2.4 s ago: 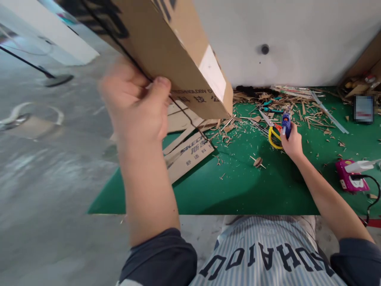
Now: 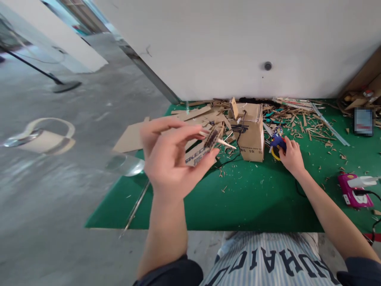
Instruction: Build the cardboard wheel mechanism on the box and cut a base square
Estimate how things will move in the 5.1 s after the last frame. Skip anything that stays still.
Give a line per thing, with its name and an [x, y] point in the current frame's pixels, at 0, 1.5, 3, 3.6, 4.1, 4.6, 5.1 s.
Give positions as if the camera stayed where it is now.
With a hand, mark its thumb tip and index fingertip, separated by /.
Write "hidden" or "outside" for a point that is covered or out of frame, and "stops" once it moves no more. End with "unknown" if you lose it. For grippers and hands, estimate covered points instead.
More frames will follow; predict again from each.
cardboard wheel on a wooden axle: hidden [274, 163] [290, 142] [279, 166] hidden hidden hidden
small cardboard support piece: hidden [229, 140] [268, 178] [201, 134] [239, 138] [249, 139] [271, 165]
black cord: [238, 148] [238, 148] [238, 148] [238, 148] [233, 152] [230, 154] [210, 164]
right hand: [281, 148]/[283, 137] [282, 165]/[277, 166] [296, 146]/[294, 145] [280, 165]/[276, 156] [239, 144]/[245, 124] [252, 136]/[257, 124] [274, 167]/[279, 159]

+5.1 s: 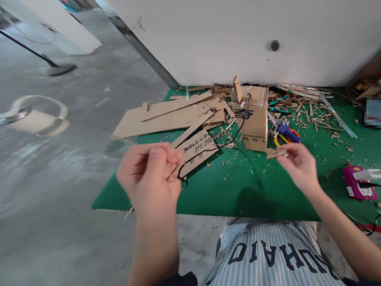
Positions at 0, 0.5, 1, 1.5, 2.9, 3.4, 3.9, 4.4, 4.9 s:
small cardboard support piece: [275, 153] [261, 172] [260, 172] [259, 172] [258, 172] [258, 172] [272, 154] [272, 140] [269, 162]
black cord: [211, 149] [225, 150] [234, 150] [236, 143] [236, 149] stops
right hand: [279, 156]/[284, 148] [263, 176]/[261, 170] [264, 177]/[261, 169] [263, 177]/[260, 169] [263, 177]/[260, 169] [263, 177]/[261, 169] [276, 156]/[278, 151] [279, 143]/[281, 141] [275, 167]/[272, 165]

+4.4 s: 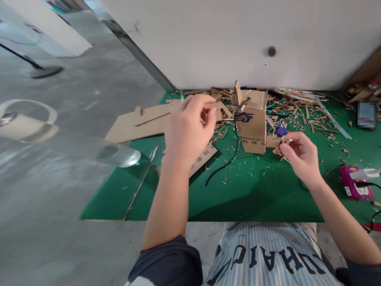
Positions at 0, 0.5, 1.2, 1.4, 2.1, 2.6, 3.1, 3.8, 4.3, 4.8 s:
cardboard wheel on a wooden axle: [285, 156] [285, 156] [285, 156] [285, 156] [285, 156] [285, 156] [283, 157] [258, 93] [256, 92] [248, 88]
small cardboard support piece: [275, 142] [270, 164] [264, 154] [264, 152] [268, 154] [260, 168] stops
right hand: [280, 146]/[282, 143] [274, 169]/[272, 168] [268, 156]/[260, 153] [268, 156]/[259, 153] [270, 160]/[263, 157] [260, 174]/[260, 168] [281, 159]/[282, 153] [259, 102]/[254, 84] [256, 100]/[250, 82] [254, 96]/[243, 80]

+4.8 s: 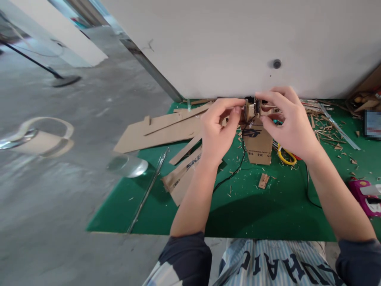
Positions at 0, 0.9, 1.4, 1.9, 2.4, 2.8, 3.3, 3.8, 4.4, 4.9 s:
small cardboard support piece: [264, 181] [262, 182] [263, 178] [278, 107] [272, 112] [273, 111] [266, 111] stops
left hand: [240, 107]/[246, 104] [238, 105]/[236, 100] [237, 105]/[234, 100] [237, 105]/[234, 102] [237, 107]/[234, 103] [237, 105]/[235, 104] [239, 108]/[237, 105] [240, 108]/[238, 105] [235, 109]/[236, 91] [263, 124]/[262, 98]
right hand: [263, 114]/[252, 99] [269, 190]/[259, 179] [270, 175]/[267, 175] [280, 106]/[281, 111] [275, 111]/[277, 114] [275, 111]/[277, 113] [270, 112]/[270, 113] [268, 114]/[267, 115] [268, 114]/[267, 116] [270, 112]/[268, 116]

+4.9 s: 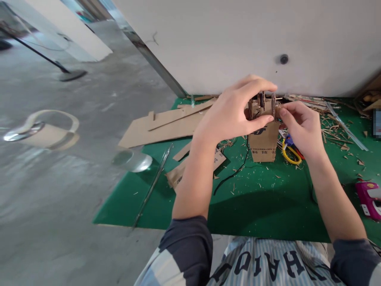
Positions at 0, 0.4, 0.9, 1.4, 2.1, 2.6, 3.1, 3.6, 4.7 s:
blue hot glue gun: [289, 141] [289, 141] [289, 141] [289, 141] [289, 141] [289, 141] [294, 142] [293, 141] [338, 131]
small cardboard support piece: [274, 106] [275, 108] [276, 108] [275, 108] [274, 114] [274, 113] [273, 113] [275, 115] [273, 111]
left hand: [272, 121]/[272, 94] [271, 121]/[282, 97] [271, 121]/[282, 97] [270, 121]/[285, 88] [269, 123]/[282, 102] [264, 118]/[280, 100] [266, 119]/[278, 100] [267, 119]/[280, 101] [264, 117]/[280, 99]
right hand: [279, 109]/[276, 113] [279, 110]/[276, 115] [281, 112]/[279, 116] [278, 114]/[280, 119] [277, 110]/[282, 125] [285, 108]/[278, 126] [298, 152]/[297, 144] [295, 147]/[298, 142] [312, 140]/[320, 134]

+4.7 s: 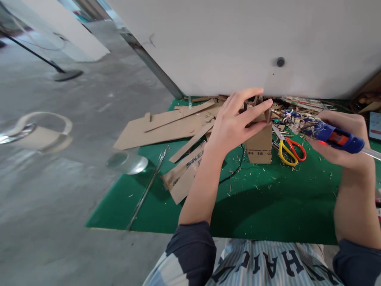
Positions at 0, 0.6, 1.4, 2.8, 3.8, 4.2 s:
right hand: [305, 143]/[313, 137] [305, 145]/[315, 137] [304, 147]/[313, 137] [304, 147]/[315, 139] [303, 147]/[317, 145] [303, 147]/[317, 145]

